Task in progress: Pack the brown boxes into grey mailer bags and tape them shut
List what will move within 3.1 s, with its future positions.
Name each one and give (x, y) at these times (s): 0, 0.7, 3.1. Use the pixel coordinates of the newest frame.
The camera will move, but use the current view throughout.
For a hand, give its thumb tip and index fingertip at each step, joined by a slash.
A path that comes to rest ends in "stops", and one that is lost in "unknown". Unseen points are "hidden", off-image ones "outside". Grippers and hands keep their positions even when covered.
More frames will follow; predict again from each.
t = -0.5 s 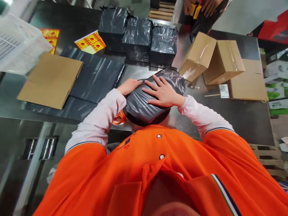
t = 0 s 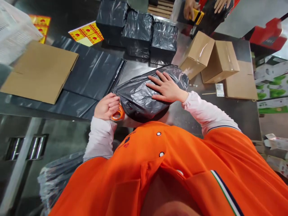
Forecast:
left hand: (119, 99)/(112, 99) (114, 105)/(115, 104) (163, 98)/(151, 76)
right hand: (151, 98)/(145, 85) (146, 101)/(143, 84) (145, 89)/(143, 84)

